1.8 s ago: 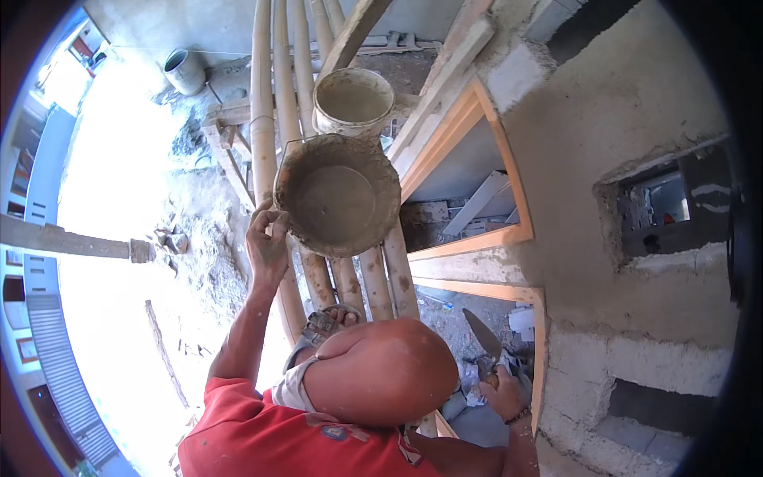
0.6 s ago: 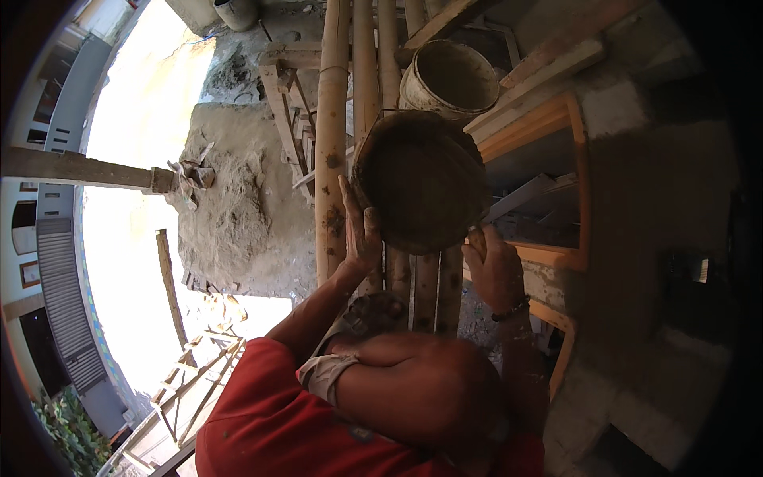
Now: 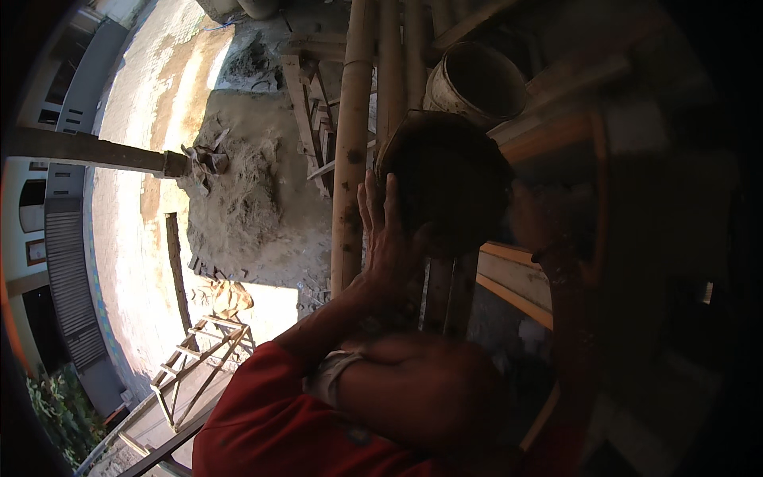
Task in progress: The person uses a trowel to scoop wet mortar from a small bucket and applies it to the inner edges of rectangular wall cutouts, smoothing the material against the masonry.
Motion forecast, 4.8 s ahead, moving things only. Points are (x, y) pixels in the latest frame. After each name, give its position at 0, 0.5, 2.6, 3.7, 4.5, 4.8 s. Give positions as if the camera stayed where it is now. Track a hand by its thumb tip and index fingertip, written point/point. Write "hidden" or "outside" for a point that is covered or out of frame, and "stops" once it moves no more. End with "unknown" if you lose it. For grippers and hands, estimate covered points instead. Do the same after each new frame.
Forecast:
dark mortar bucket with wire handle: (445, 184) (446, 182) (433, 171) (435, 184) (433, 191) (436, 192)
wooden-handled trowel: hidden hidden (450, 215) (601, 303) hidden hidden
left hand: (423, 223)/(386, 176) (386, 201)/(388, 191) (409, 220)/(404, 204) (385, 213)/(390, 209) (391, 220)/(392, 207) (393, 223)/(393, 210)
right hand: (512, 203)/(515, 195) (473, 237)/(474, 232) (436, 210)/(445, 211) (591, 361)/(607, 339) unknown

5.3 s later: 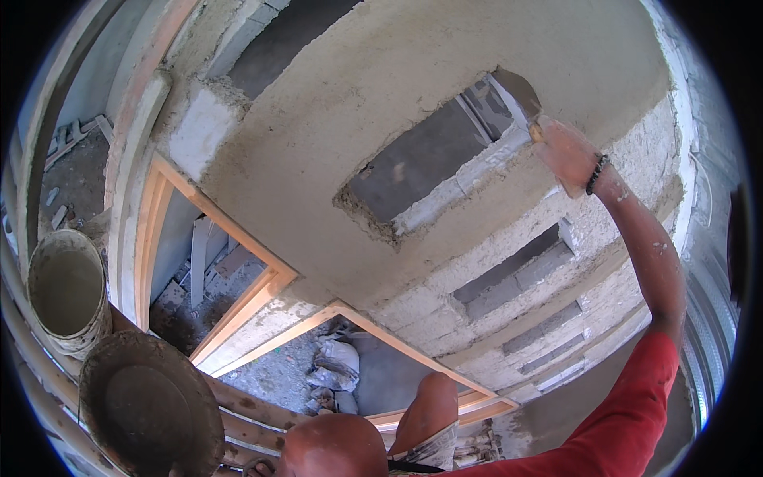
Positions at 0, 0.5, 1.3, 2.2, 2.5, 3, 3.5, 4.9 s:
wooden-handled trowel: (528, 111) (560, 161) (489, 179) (431, 235) (428, 205) (377, 237) (330, 244) (359, 252)
left hand: (180, 461)/(167, 453) (181, 463)/(168, 455) (168, 472)/(164, 459) outside/(172, 466) outside/(168, 469) outside/(171, 465) outside/(165, 464) (165, 471)/(157, 459)
right hand: (541, 146)/(546, 134) (572, 203)/(570, 192) (501, 165)/(501, 182) (443, 240)/(440, 250) (434, 232)/(430, 234) (363, 279)/(367, 257) (318, 260)/(320, 245) (337, 272)/(351, 256)

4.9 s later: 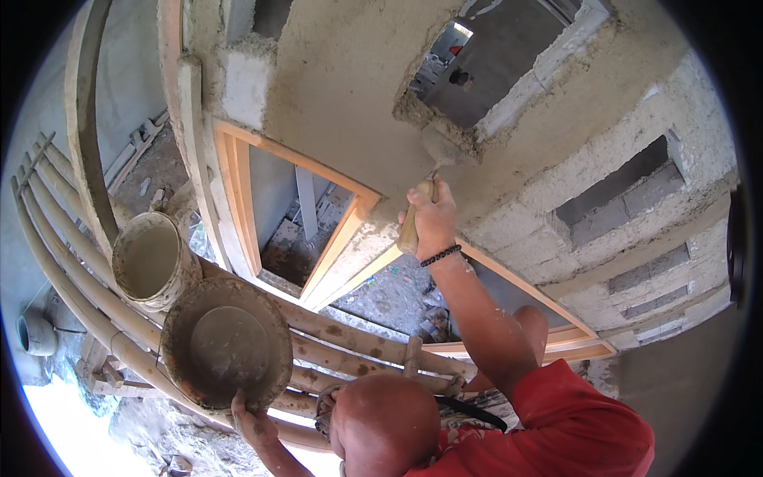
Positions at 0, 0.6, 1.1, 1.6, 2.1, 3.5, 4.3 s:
wooden-handled trowel: (436, 167) (451, 169) (363, 236) (402, 221) (427, 152) (344, 287) (361, 321)
right hand: (412, 192)/(431, 172) (429, 202)/(444, 183) (376, 289)/(378, 253) (393, 275)/(398, 236) (410, 181)/(412, 173) (380, 314)/(374, 284) (385, 356)/(378, 342)

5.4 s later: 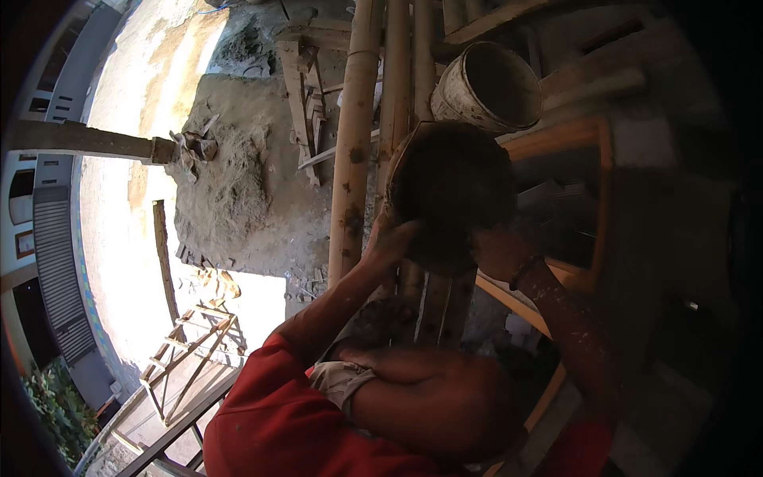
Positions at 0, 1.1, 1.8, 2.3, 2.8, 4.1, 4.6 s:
dark mortar bucket with wire handle: (451, 194) (450, 194) (454, 196) (437, 182) (272, 186) (226, 203) (337, 209)
wooden-handled trowel: hidden (523, 157) (517, 232) (506, 286) (427, 223) (369, 221) (489, 252)
left hand: (419, 225)/(419, 214) (405, 230)/(385, 182) (401, 230)/(381, 184) (388, 219)/(392, 212) (255, 255)/(248, 246) (208, 279)/(201, 267) (280, 256)/(282, 250)
right hand: (479, 248)/(482, 236) (538, 200)/(537, 195) (523, 252)/(529, 235) (504, 317)/(502, 315) (421, 256)/(426, 242) (377, 274)/(377, 253) (472, 287)/(480, 275)

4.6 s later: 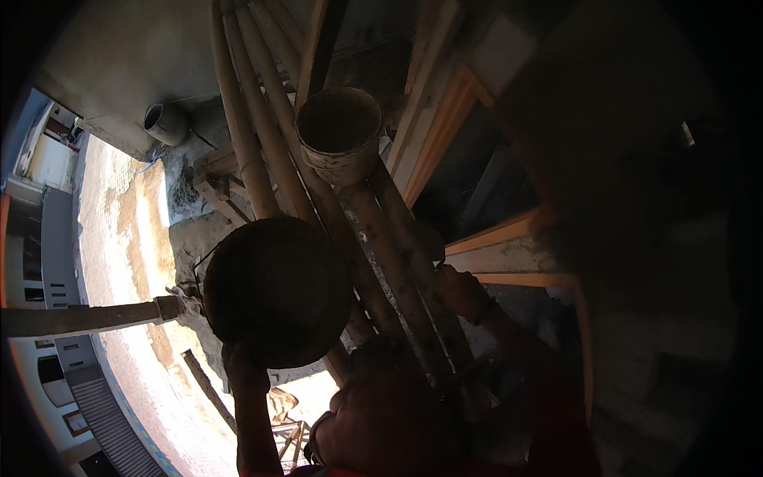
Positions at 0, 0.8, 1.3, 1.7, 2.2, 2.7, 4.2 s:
dark mortar bucket with wire handle: (278, 292) (391, 273) (388, 275) (386, 257) (448, 259) (644, 405) hidden
wooden-handled trowel: (433, 254) (401, 261) (388, 278) (387, 274) (476, 238) (675, 401) hidden
left hand: (253, 344)/(253, 340) (355, 303)/(346, 286) (353, 304)/(352, 289) (351, 297)/(357, 302) (389, 269)/(391, 287) outside/(595, 437) unknown
right hand: (435, 293)/(439, 278) (426, 271)/(426, 263) (418, 298)/(415, 285) (408, 307)/(411, 298) (497, 270)/(498, 267) (671, 446)/(662, 438) unknown

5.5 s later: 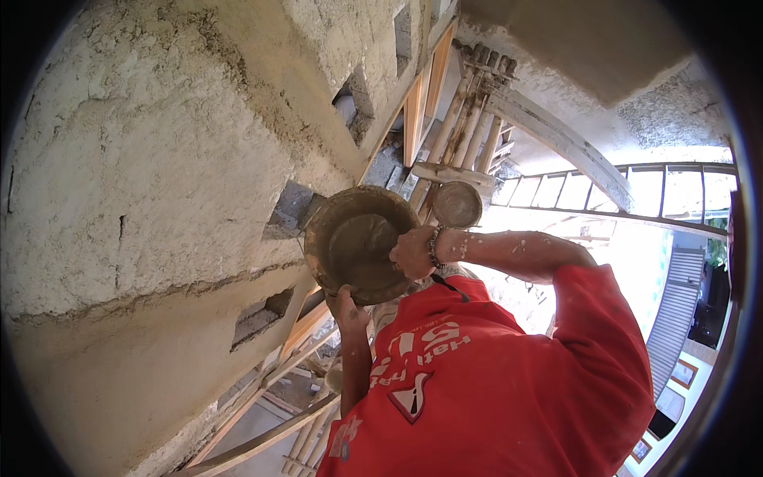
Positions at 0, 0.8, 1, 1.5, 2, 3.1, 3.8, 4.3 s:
dark mortar bucket with wire handle: (364, 244) (397, 218) (408, 195) (418, 174) (405, 186) (374, 218) (383, 207) (419, 164)
wooden-handled trowel: (384, 253) (411, 207) (424, 193) (444, 139) (432, 170) (400, 192) (385, 145) (394, 123)
left hand: (352, 284)/(341, 273) (382, 257)/(372, 242) (396, 234)/(386, 220) (412, 213)/(401, 198) (399, 224)/(384, 216) (375, 257)/(358, 251) (419, 235)/(412, 232) (447, 190)/(428, 199)
right hand: (409, 264)/(407, 260) (433, 210)/(432, 207) (438, 189)/(438, 187) (451, 137)/(453, 135) (455, 178)/(450, 176) (424, 198)/(422, 192) (418, 127)/(407, 125) (399, 107)/(393, 109)

